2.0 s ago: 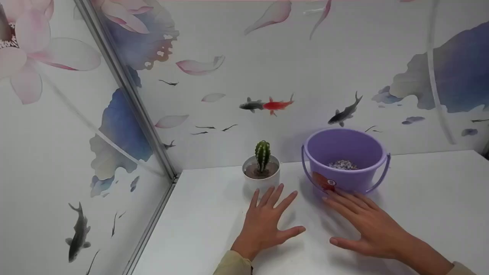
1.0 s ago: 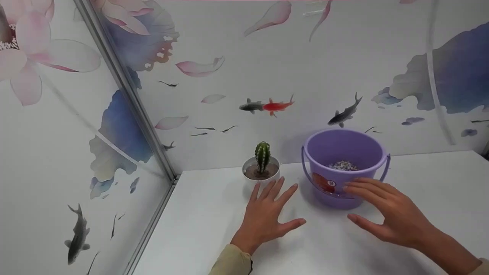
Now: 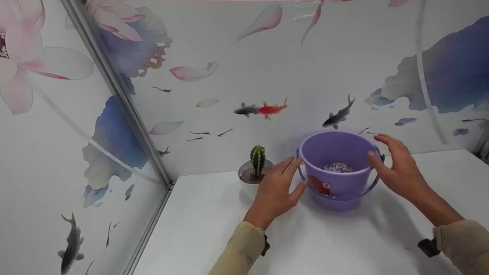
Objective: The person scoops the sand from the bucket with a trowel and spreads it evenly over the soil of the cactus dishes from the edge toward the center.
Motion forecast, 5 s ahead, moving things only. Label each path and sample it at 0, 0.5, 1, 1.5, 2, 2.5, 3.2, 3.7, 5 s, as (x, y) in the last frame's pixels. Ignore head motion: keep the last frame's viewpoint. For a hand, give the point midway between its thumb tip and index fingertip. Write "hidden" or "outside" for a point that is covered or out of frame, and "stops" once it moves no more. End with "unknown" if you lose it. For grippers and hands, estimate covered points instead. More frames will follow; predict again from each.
left hand: (306, 170) (315, 162) (323, 155) (337, 162) (350, 172) (337, 169) (322, 157) (320, 155) unknown

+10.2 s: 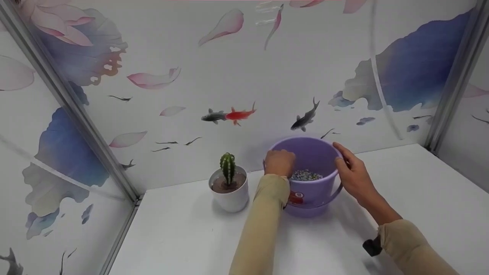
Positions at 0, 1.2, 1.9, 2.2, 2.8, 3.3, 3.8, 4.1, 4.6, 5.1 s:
light blue trowel: hidden (306, 170) (308, 166) (308, 164) (299, 159) (287, 159) (276, 159) (273, 161) (263, 164) (253, 168)
left hand: (292, 166) (297, 168) (297, 165) (296, 164) (286, 161) (275, 163) (265, 165) (262, 167) (252, 170) (240, 174)
right hand: (337, 150) (338, 150) (337, 150) (338, 150) (338, 150) (339, 149) (339, 149) (339, 149) (340, 149) (326, 146)

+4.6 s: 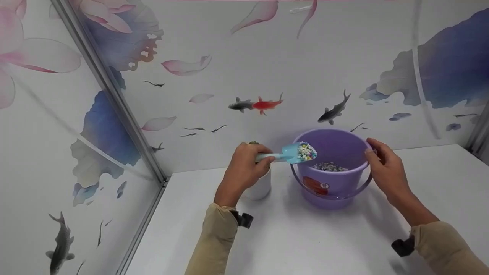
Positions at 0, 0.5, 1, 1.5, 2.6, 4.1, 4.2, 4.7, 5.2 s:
light blue trowel: (289, 154) (279, 157) (262, 165) (248, 177) (228, 178) stops
left hand: (277, 159) (265, 162) (249, 170) (235, 182) (216, 183) (218, 178) stops
right hand: (370, 144) (356, 139) (334, 143) (306, 159) (266, 174) (264, 181) stops

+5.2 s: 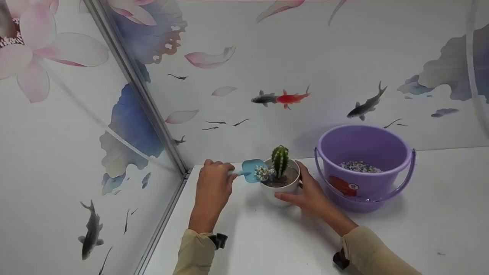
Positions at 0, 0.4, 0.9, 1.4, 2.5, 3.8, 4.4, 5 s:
light blue trowel: (249, 171) (248, 169) (248, 167) (250, 166) (249, 163) (277, 132) (324, 135) (333, 144)
left hand: (240, 173) (238, 171) (238, 170) (239, 169) (237, 171) (264, 145) (309, 144) (319, 148)
right hand: (289, 176) (288, 177) (288, 177) (288, 177) (290, 178) (354, 149) (406, 137) (406, 139)

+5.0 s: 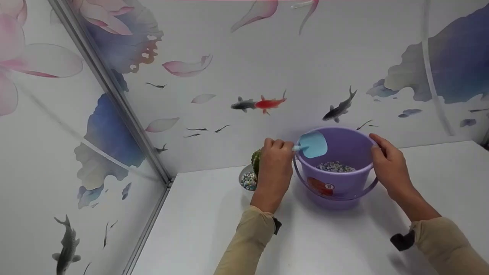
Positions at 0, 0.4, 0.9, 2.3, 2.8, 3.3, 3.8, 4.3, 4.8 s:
light blue trowel: (308, 146) (319, 150) (321, 160) hidden hidden hidden hidden (332, 168) (335, 168)
left hand: (296, 150) (304, 150) (313, 152) unknown

